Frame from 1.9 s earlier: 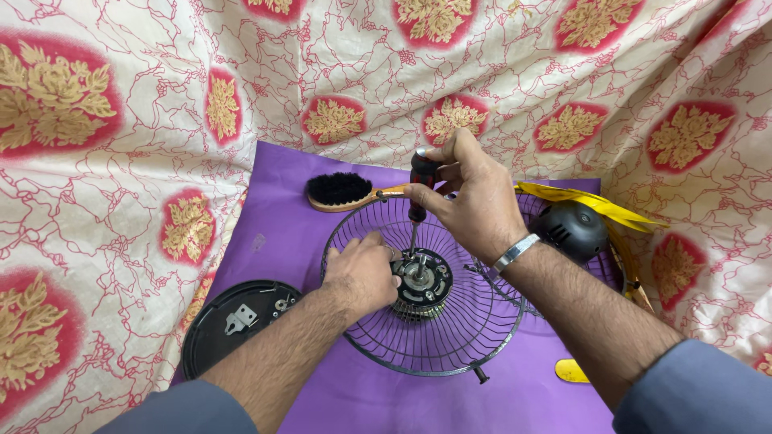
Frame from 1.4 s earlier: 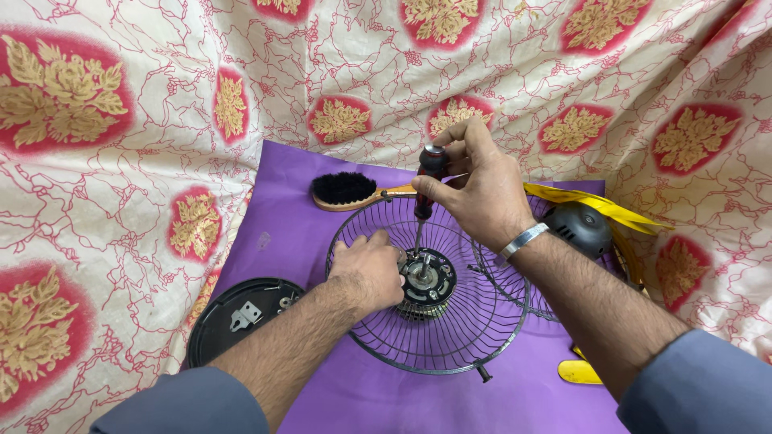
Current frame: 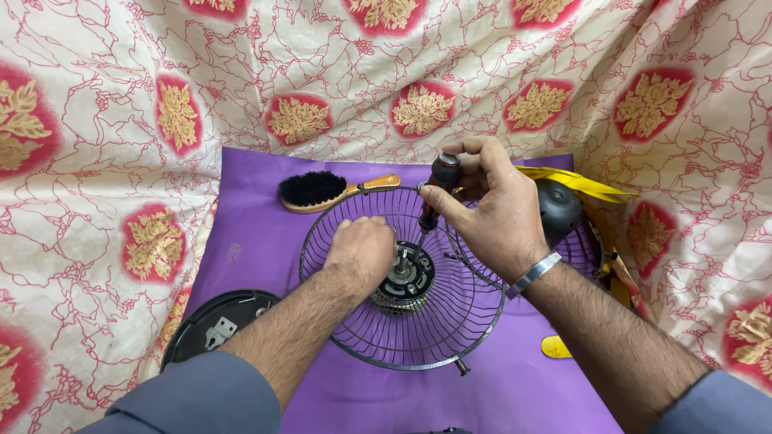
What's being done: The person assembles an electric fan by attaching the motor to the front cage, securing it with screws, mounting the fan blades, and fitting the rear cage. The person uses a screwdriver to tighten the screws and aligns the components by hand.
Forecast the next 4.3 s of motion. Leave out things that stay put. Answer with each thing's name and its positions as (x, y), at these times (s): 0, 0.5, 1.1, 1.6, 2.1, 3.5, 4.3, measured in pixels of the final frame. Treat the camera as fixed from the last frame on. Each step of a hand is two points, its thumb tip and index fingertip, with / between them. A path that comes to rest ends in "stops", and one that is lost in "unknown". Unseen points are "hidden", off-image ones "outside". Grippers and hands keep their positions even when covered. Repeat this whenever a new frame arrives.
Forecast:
red and black screwdriver: (433, 205) (422, 190) (402, 193) (392, 192) (390, 188) (394, 187) (396, 191)
left hand: (387, 247)/(381, 250) (386, 272)/(384, 244) (406, 278)/(390, 256) stops
right hand: (427, 194)/(452, 151) (423, 184)/(448, 137) (401, 189)/(421, 141) (393, 180)/(403, 140) (382, 182)/(400, 139) (390, 184)/(401, 139) (380, 187)/(401, 142)

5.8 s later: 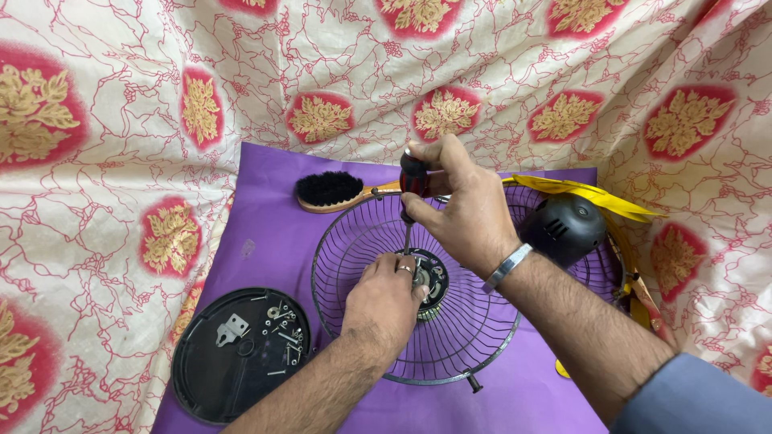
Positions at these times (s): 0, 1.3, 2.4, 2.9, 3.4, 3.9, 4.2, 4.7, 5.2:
red and black screwdriver: (410, 203) (417, 201) (485, 205) (586, 278) (512, 327) (512, 328) (519, 339) stops
yellow three-blade propeller: (562, 370) (562, 370) (562, 370) (562, 370) (562, 370) (562, 370) (562, 370) (562, 370) (664, 377)
left hand: (423, 288)/(407, 264) (422, 290)/(406, 265) (407, 284)/(403, 272) (419, 275)/(405, 267) (419, 266)/(405, 266) (418, 263)/(405, 267) (422, 275)/(406, 271) (405, 281)/(404, 267) (402, 299)/(397, 280)
right hand: (402, 199)/(419, 154) (410, 196)/(425, 153) (487, 173)/(548, 148) (601, 272)/(624, 288) (515, 338)/(537, 351) (514, 335)/(532, 335) (556, 287)/(572, 291) (626, 309)/(640, 296) (617, 384)/(636, 343)

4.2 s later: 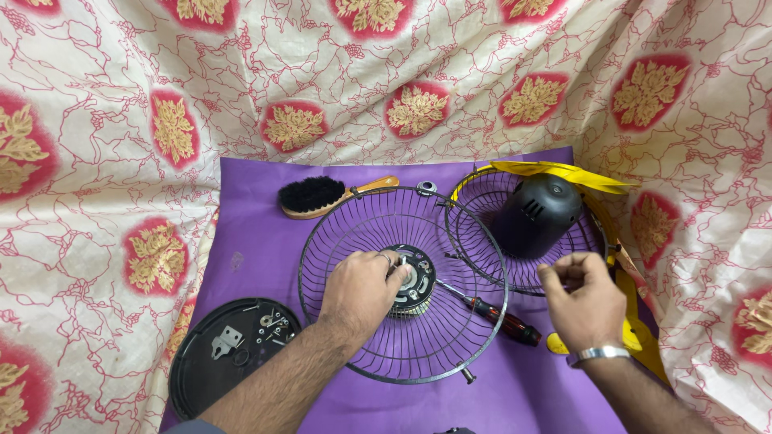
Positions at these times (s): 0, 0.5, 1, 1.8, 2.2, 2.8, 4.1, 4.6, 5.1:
yellow three-blade propeller: (635, 339) (635, 339) (631, 340) (508, 247) (395, 256) (409, 258) (408, 246) (398, 252) (394, 257)
left hand: (408, 271)/(393, 268) (392, 278)/(390, 264) (391, 296)/(385, 278) (384, 261)/(380, 267) (349, 240)/(364, 242) (395, 234)/(413, 245) (324, 255)/(299, 240) (318, 263)/(324, 263) (317, 265)/(322, 262)
right hand: (544, 268)/(560, 270) (619, 282)/(632, 267) (616, 357)/(631, 315) (516, 251)/(520, 226) (398, 280)/(417, 224) (417, 297)/(403, 229) (403, 262)/(428, 229) (391, 271)/(418, 237) (397, 278)/(413, 240)

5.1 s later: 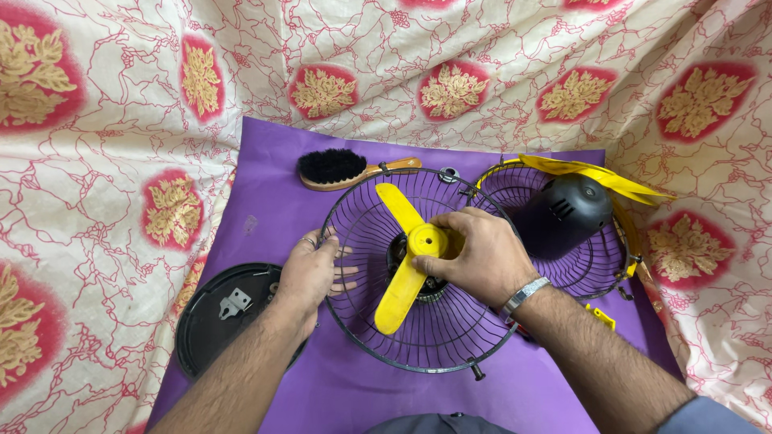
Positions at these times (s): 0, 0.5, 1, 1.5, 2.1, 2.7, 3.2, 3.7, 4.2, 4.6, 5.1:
black dome-shaped motor cover: (564, 216) (564, 216) (564, 216) (564, 216) (564, 216) (564, 216) (564, 216) (564, 216) (564, 216) (566, 210) (609, 226)
wire fan cage with motor: (421, 270) (422, 270) (423, 270) (426, 273) (426, 272) (427, 272) (427, 273) (429, 273) (433, 265) (425, 277) (437, 270)
left hand: (333, 238)/(337, 236) (332, 238)/(338, 234) (332, 235)/(337, 232) (336, 229)/(341, 235) (320, 225)/(342, 238) (321, 226)/(342, 236) (323, 224)/(343, 236) (323, 225)/(342, 238) (329, 230)/(337, 243) (318, 272)/(306, 278) (321, 280)/(316, 284)
right hand: (417, 264)/(437, 227) (417, 273)/(432, 236) (410, 261)/(424, 226) (419, 271)/(408, 231) (425, 254)/(420, 232) (423, 250)/(420, 224) (432, 277)/(403, 238) (419, 265)/(418, 233) (582, 246)/(596, 238) (537, 220)/(602, 196) (580, 224)/(633, 210)

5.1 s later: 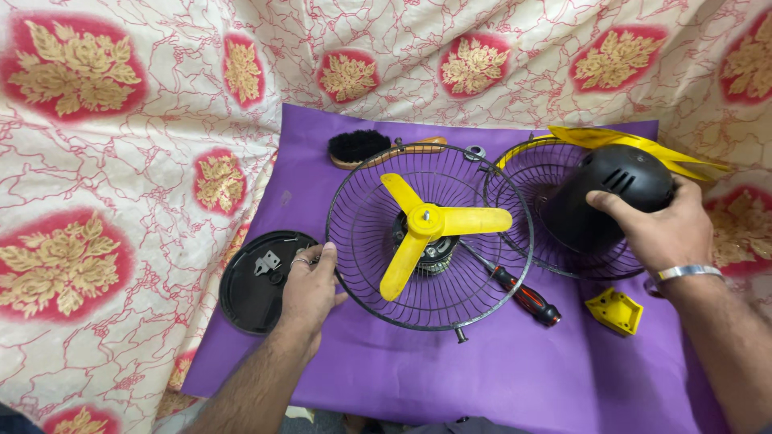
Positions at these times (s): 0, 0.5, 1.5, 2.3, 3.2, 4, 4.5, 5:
black dome-shaped motor cover: (608, 197) (721, 312) (638, 281) (555, 274) stops
wire fan cage with open hub: (572, 210) (572, 210) (572, 210) (569, 192) (559, 160) (685, 133) (574, 151) (454, 234)
left hand: (330, 246)/(330, 251) (342, 225)/(350, 233) (341, 217)/(348, 227) (329, 219)/(343, 219) (331, 219)/(342, 220) (333, 216)/(343, 217) (333, 216)/(335, 206) (337, 213)/(343, 206)
right hand: (597, 201)/(663, 188) (698, 320)/outside (601, 294)/(644, 262) (579, 231)/(574, 222) (587, 186)/(597, 176) outside (706, 189)/(696, 180) (563, 228)/(553, 216)

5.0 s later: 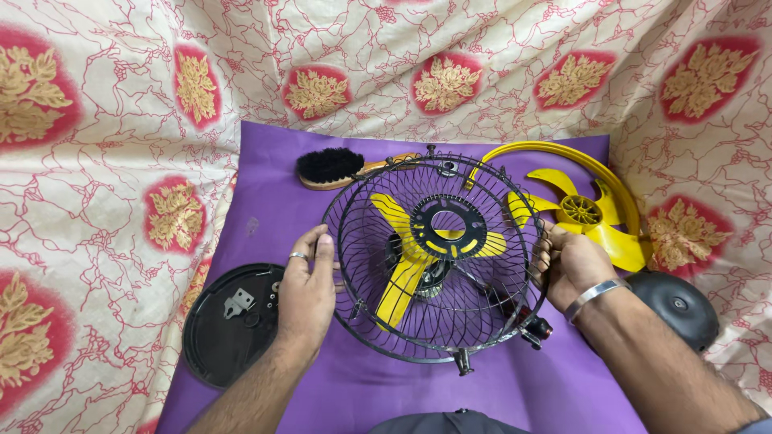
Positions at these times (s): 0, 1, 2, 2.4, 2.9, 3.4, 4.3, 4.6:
wire fan cage with open hub: (439, 248) (422, 249) (425, 245) stops
left hand: (327, 239)/(329, 230) (348, 248)/(318, 228) (371, 232)/(346, 218) (372, 232)/(344, 211) (373, 220)/(336, 209) (373, 203)/(331, 173) (367, 200)/(344, 195) (378, 206)/(348, 184)
right hand: (546, 236)/(536, 226) (489, 204)/(516, 224) (467, 171)/(476, 160) (464, 175)/(469, 180) (453, 188)/(477, 169) (454, 189)/(476, 169) (450, 185)/(482, 164) (461, 187)/(493, 170)

